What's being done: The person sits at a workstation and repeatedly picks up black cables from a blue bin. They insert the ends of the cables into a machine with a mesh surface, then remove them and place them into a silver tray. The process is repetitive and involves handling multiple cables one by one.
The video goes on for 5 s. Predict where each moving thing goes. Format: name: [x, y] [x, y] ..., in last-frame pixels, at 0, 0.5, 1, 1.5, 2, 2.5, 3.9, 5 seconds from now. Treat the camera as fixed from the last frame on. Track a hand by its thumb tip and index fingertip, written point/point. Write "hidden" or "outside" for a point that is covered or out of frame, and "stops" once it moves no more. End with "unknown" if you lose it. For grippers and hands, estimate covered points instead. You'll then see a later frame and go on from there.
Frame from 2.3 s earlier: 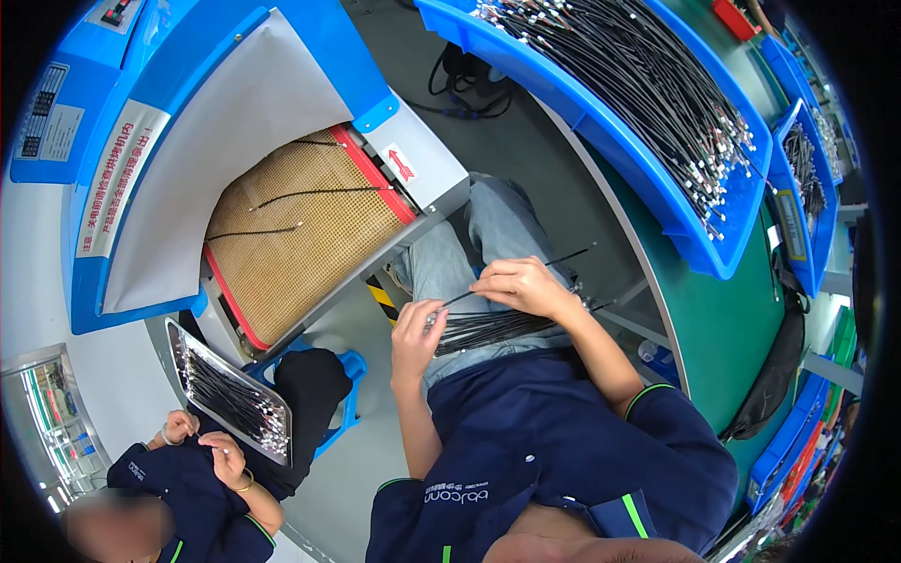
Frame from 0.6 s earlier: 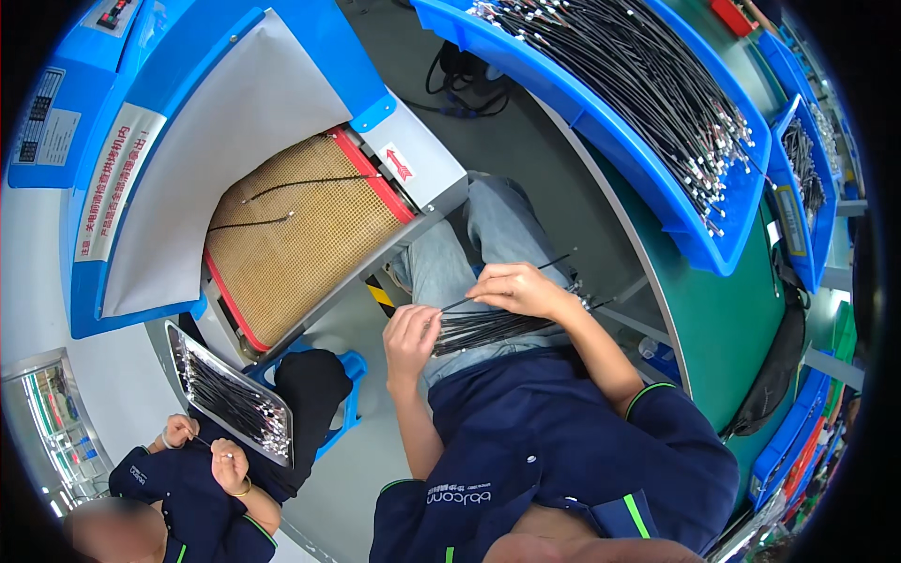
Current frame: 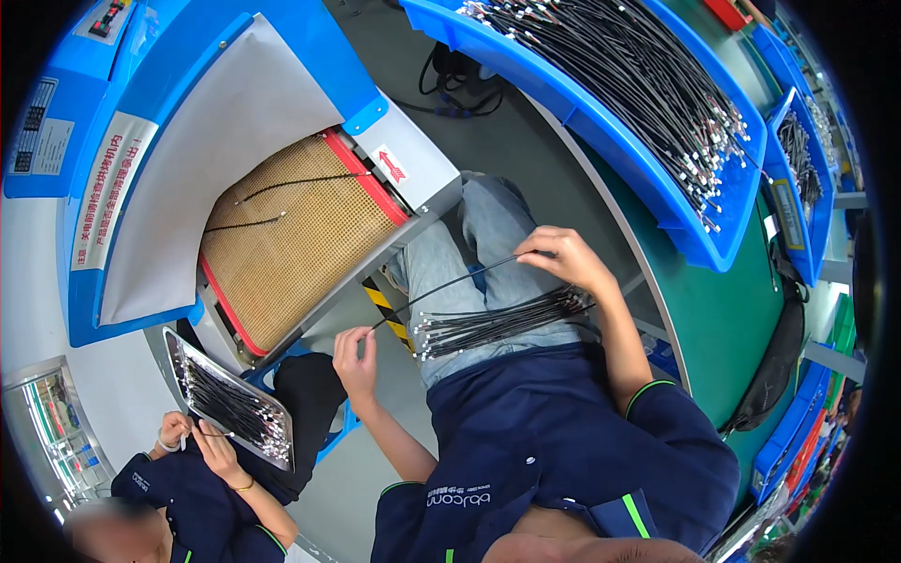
black cable with white connectors: [445, 286] [448, 290] [436, 302] [348, 282] [278, 232] [272, 231] [297, 191] [297, 191]
black cable with white connectors: hidden hidden hidden hidden hidden hidden [491, 285] [511, 284]
left hand: [370, 333]/[366, 331] [361, 336]/[356, 334] [358, 336]/[355, 335] [312, 287]/[308, 284] [265, 248]/[261, 247] [262, 244]/[254, 237] [430, 312]/[431, 304] [456, 314]/[453, 308]
right hand: [521, 263]/[519, 254] [520, 264]/[521, 258] [521, 268]/[523, 261] [483, 242]/[484, 235] [397, 218]/[399, 211] [392, 217]/[391, 205] [492, 292]/[488, 285] [469, 311]/[467, 303]

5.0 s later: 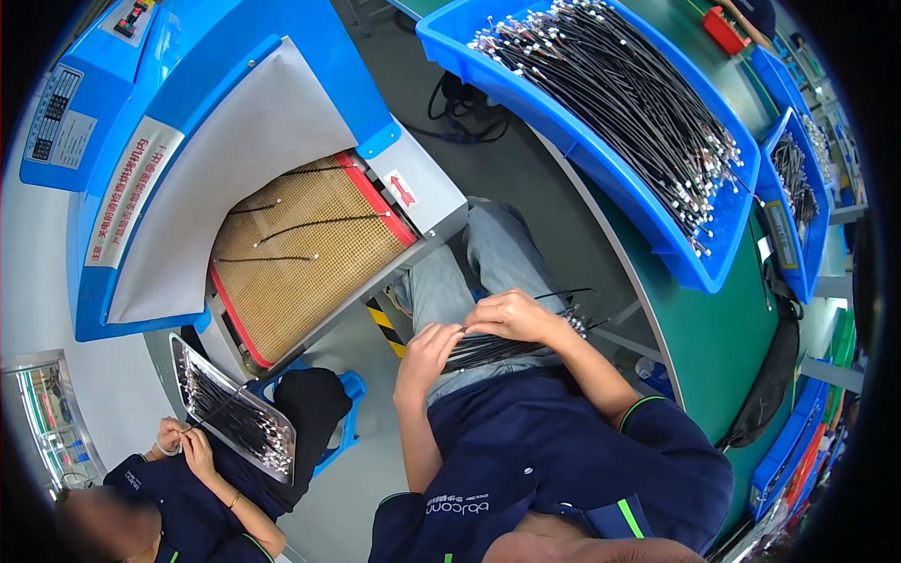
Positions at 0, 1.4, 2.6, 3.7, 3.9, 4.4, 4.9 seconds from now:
black cable with white connectors: [512, 307] [459, 295] [457, 311] [458, 316] [446, 317] [359, 275] [315, 242]
left hand: [459, 335]/[456, 329] [379, 343]/[375, 341] [364, 352]/[359, 349] [362, 352]/[358, 349] [359, 348]/[355, 346] [302, 285]/[298, 282] [278, 257]/[274, 257]
right hand: [471, 332]/[470, 324] [519, 284]/[520, 274] [524, 298]/[528, 291] [529, 302]/[529, 296] [526, 300]/[526, 294] [457, 270]/[458, 263] [409, 246]/[408, 237]

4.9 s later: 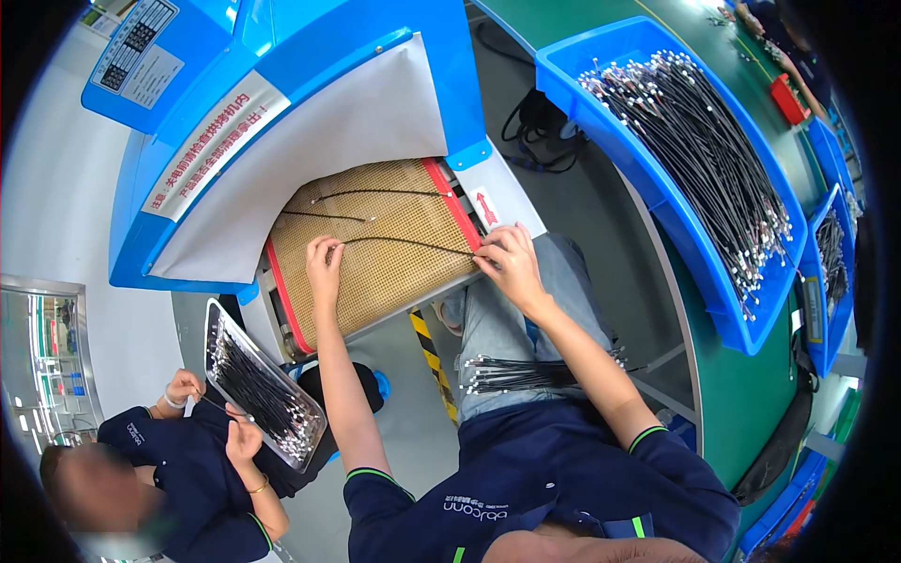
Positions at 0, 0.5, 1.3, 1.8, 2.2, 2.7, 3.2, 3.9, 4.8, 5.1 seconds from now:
black cable with white connectors: [410, 242] [439, 238] stops
black cable with white connectors: hidden hidden [532, 351] [533, 334] [547, 334] [546, 336] [549, 337] [557, 339] stops
left hand: [340, 246]/[336, 245] [337, 258]/[327, 247] [484, 360]/[486, 354] [455, 357]/[458, 354] [485, 361]/[486, 357] [482, 364]/[484, 362] [496, 365]/[499, 364] [509, 365]/[506, 359] [517, 356]/[519, 363] [519, 361]/[518, 359]
right hand: [479, 262]/[481, 253] [534, 316]/[534, 304] [553, 352]/[556, 347] [588, 332]/[584, 321] [566, 335]/[563, 328] [574, 333]/[573, 325] [572, 335]/[567, 327] [561, 343]/[554, 335] [533, 355]/[531, 349] [530, 355]/[530, 348]

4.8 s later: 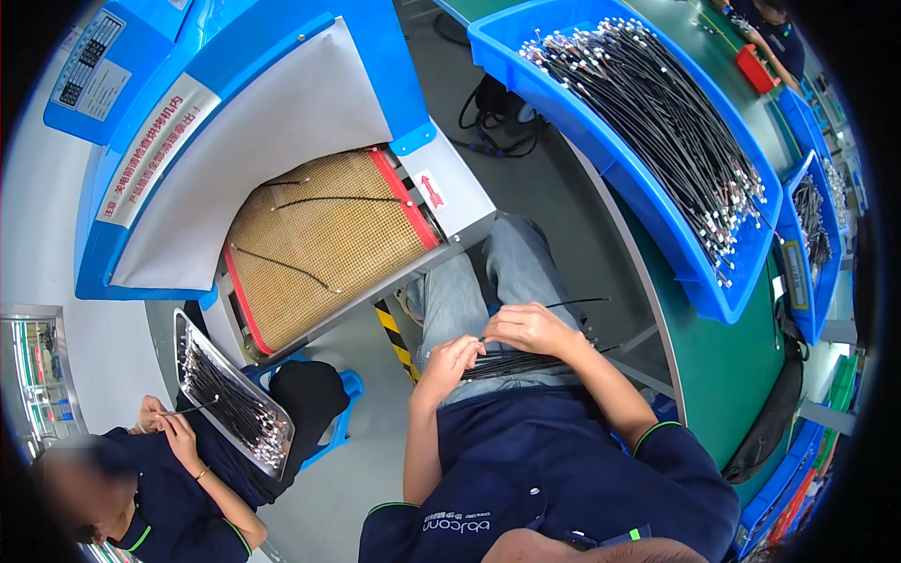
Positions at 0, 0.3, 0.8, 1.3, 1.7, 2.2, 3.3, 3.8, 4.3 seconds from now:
black cable with white connectors: [524, 314] [523, 318] [521, 324] [520, 323] [517, 314] [465, 308] [457, 309] [419, 283] [401, 276]
left hand: [478, 343]/[481, 351] [481, 348]/[481, 346] [474, 345]/[473, 339] [474, 343]/[473, 339] [456, 342]/[454, 338] [381, 351]/[378, 348] [369, 352]/[367, 348] [325, 309]/[322, 305] [304, 305]/[301, 301]
right hand: [494, 340]/[492, 334] [491, 340]/[491, 334] [491, 343]/[487, 337] [498, 336]/[492, 329] [512, 322]/[512, 314] [542, 296]/[543, 290] [532, 303]/[534, 295] [501, 281]/[507, 273] [489, 273]/[492, 265]

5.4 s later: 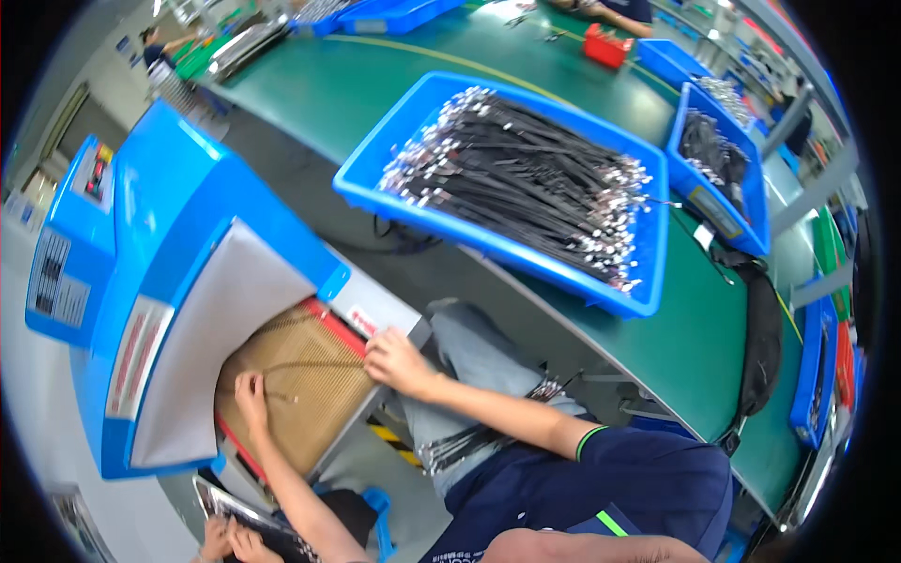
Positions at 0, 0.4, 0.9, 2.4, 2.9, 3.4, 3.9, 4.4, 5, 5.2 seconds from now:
black cable with white connectors: [313, 363] [318, 359] [285, 328] stops
black cable with white connectors: hidden hidden hidden [494, 391] [487, 392] [490, 390] [485, 387] [451, 403] [437, 410] [436, 402]
left hand: [260, 373]/[259, 371] [259, 383]/[248, 372] [418, 440]/[413, 430] [449, 431]/[442, 427] [447, 433]/[442, 427] [448, 432]/[444, 427] [437, 432]/[434, 431] [404, 446]/[400, 444] [383, 459]/[379, 458] [384, 458]/[380, 457]
right hand: [374, 366]/[377, 359] [383, 377]/[381, 364] [487, 422]/[488, 417] [463, 424]/[458, 418] [464, 421]/[460, 415] [464, 421]/[461, 416] [473, 408]/[468, 402] [490, 381]/[489, 374] [498, 369]/[496, 361] [492, 364]/[493, 358]

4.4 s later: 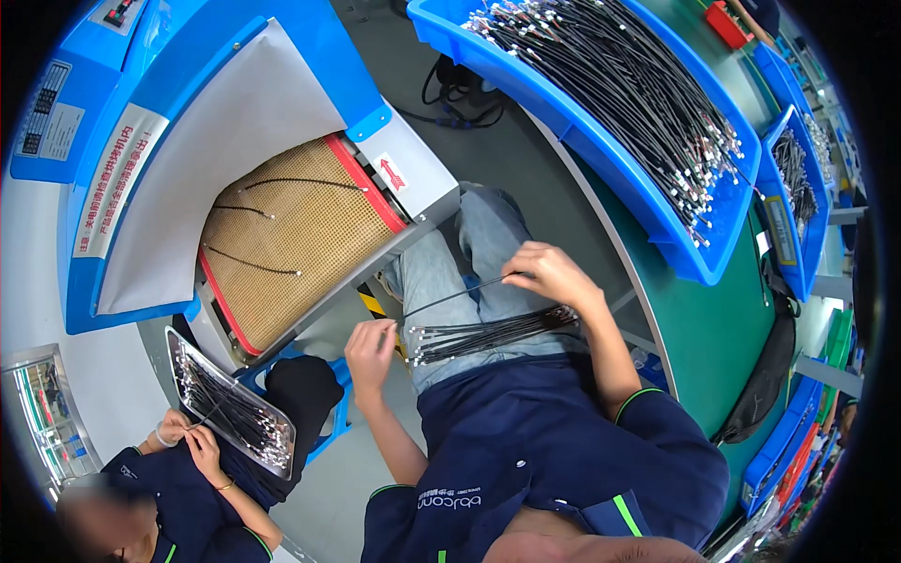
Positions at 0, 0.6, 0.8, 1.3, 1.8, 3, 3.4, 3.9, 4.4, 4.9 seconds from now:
black cable with white connectors: [459, 293] [442, 297] [443, 286] [438, 293] [436, 295] [322, 227] [319, 219] stops
left hand: [392, 327]/[389, 324] [366, 336]/[362, 334] [367, 336]/[363, 334] unknown
right hand: [507, 283]/[508, 275] [521, 272]/[521, 262] [518, 264]/[520, 258] [520, 269]/[519, 260] [518, 272]/[521, 266] [409, 232]/[412, 224] [398, 231]/[399, 222] [481, 301]/[482, 291] [496, 328]/[499, 317] [500, 327]/[502, 320]

